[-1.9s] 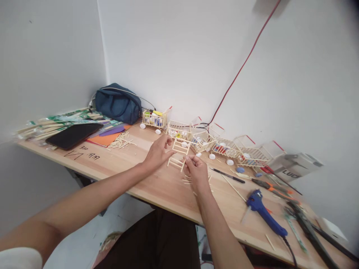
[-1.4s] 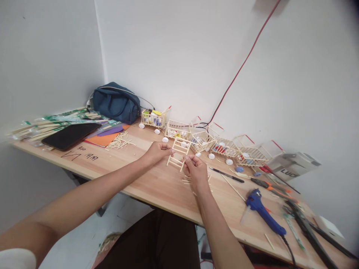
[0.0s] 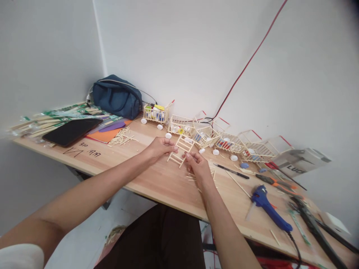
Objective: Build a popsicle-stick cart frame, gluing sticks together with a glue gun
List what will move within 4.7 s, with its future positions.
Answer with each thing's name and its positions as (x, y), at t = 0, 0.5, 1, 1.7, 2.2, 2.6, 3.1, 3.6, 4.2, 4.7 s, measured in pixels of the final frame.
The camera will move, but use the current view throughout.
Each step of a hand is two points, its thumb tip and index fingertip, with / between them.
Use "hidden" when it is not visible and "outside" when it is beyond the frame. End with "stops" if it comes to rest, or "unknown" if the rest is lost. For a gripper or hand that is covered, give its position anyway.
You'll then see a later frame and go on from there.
ladder-shaped wooden stick frame: (181, 151) (180, 155) (180, 156) (180, 164) stops
left hand: (181, 149)/(177, 149) (180, 151)/(176, 152) (181, 156)/(177, 154) (181, 161)/(179, 160) (181, 157)/(180, 158) stops
right hand: (185, 153)/(185, 155) (197, 150)/(194, 153) (195, 151)/(194, 153) (189, 155)/(191, 162) (197, 154)/(197, 153) (186, 157)/(185, 160) (184, 158)/(184, 161) (184, 158)/(183, 161) (190, 156)/(188, 159) (186, 159)/(186, 162)

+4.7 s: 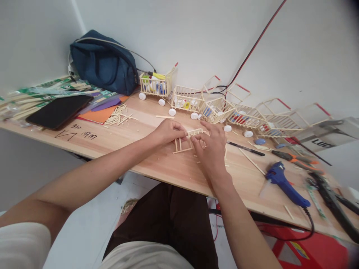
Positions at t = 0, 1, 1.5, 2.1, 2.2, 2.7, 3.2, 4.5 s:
blue hot glue gun: (283, 182) (283, 182) (283, 182) (293, 178) (322, 177) (261, 150) (231, 143) (227, 141)
left hand: (188, 135)/(187, 138) (188, 133)/(187, 134) (195, 131)/(188, 132) (192, 131)/(189, 133) (191, 130)/(188, 133) (190, 130)/(189, 133) stops
right hand: (193, 137)/(193, 141) (284, 182)/(276, 193) (318, 206)/(318, 197) (286, 180)/(290, 179) (297, 176)/(297, 180) (249, 162)/(238, 165) (223, 152)/(219, 160) (220, 151)/(220, 161)

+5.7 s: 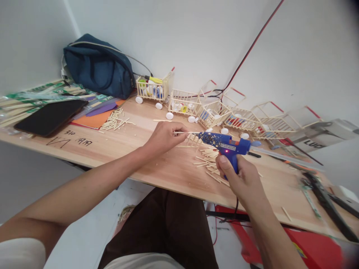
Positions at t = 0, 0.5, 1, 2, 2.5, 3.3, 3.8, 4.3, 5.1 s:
ladder-shaped wooden stick frame: (188, 140) (188, 139) (188, 139) (189, 139) (188, 138) (187, 133) (186, 131) (183, 131) (182, 133)
blue hot glue gun: (227, 147) (227, 149) (228, 148) (279, 135) (280, 156) (281, 176) (286, 178) stops
left hand: (185, 134)/(188, 136) (185, 134)/(187, 136) (186, 134)/(188, 136) (185, 134)/(187, 136) (184, 133)/(186, 134) (184, 125)/(185, 129) (184, 124)/(184, 127) (184, 126)/(184, 128) (182, 128)/(180, 132)
right hand: (219, 156)/(222, 169) (219, 157)/(222, 170) (220, 157)/(220, 167) (265, 154)/(278, 134) unknown

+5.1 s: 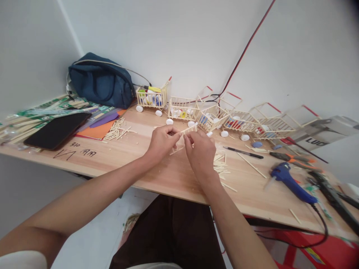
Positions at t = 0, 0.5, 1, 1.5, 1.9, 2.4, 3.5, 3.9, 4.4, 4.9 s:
ladder-shaped wooden stick frame: (182, 139) (182, 141) (181, 141) (181, 143) (181, 143) (183, 141) (181, 128) (183, 128) (185, 128) (180, 130)
left hand: (183, 134)/(181, 138) (181, 136)/(180, 138) (183, 136)/(180, 138) (183, 137)/(181, 138) (182, 137)/(181, 139) (183, 137)/(180, 138) (178, 124)/(173, 126) (179, 125)/(174, 126) (183, 128)/(179, 126) (186, 131)/(181, 134)
right hand: (187, 136)/(186, 141) (186, 138)/(185, 143) (185, 138)/(184, 143) (186, 139)/(185, 143) (186, 139)/(186, 144) (198, 134)/(192, 136) (186, 137)/(184, 137) (184, 138)/(184, 138) (183, 137)/(179, 139) (178, 139)/(177, 145)

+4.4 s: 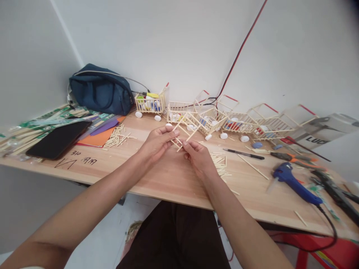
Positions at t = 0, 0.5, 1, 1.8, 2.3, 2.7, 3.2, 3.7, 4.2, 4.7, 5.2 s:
ladder-shaped wooden stick frame: (184, 132) (179, 135) stops
left hand: (182, 133)/(178, 131) (184, 135)/(180, 139) stops
right hand: (182, 142)/(179, 143) (178, 143)/(176, 150) (177, 143)/(175, 150) (178, 144)/(175, 149) (177, 144)/(175, 148) (177, 144)/(176, 150) (177, 144)/(176, 149) (177, 143)/(177, 148) stops

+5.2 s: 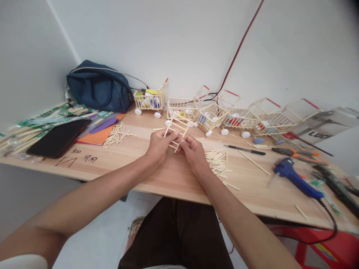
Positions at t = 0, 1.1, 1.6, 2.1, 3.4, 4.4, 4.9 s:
ladder-shaped wooden stick frame: (176, 132) (176, 133) (178, 133) (178, 132) (187, 129) (179, 133) (178, 143)
left hand: (183, 132)/(178, 136) (182, 132)/(177, 135) (183, 133)/(179, 133) (182, 130)/(178, 136) (180, 129)/(179, 132) (172, 126)/(171, 129) (173, 134)/(172, 134)
right hand: (179, 139)/(179, 144) (179, 139)/(179, 145) (181, 139)/(180, 144) (181, 138)/(178, 144) (191, 133)/(187, 137) (210, 129)/(203, 130) (218, 128)/(206, 129)

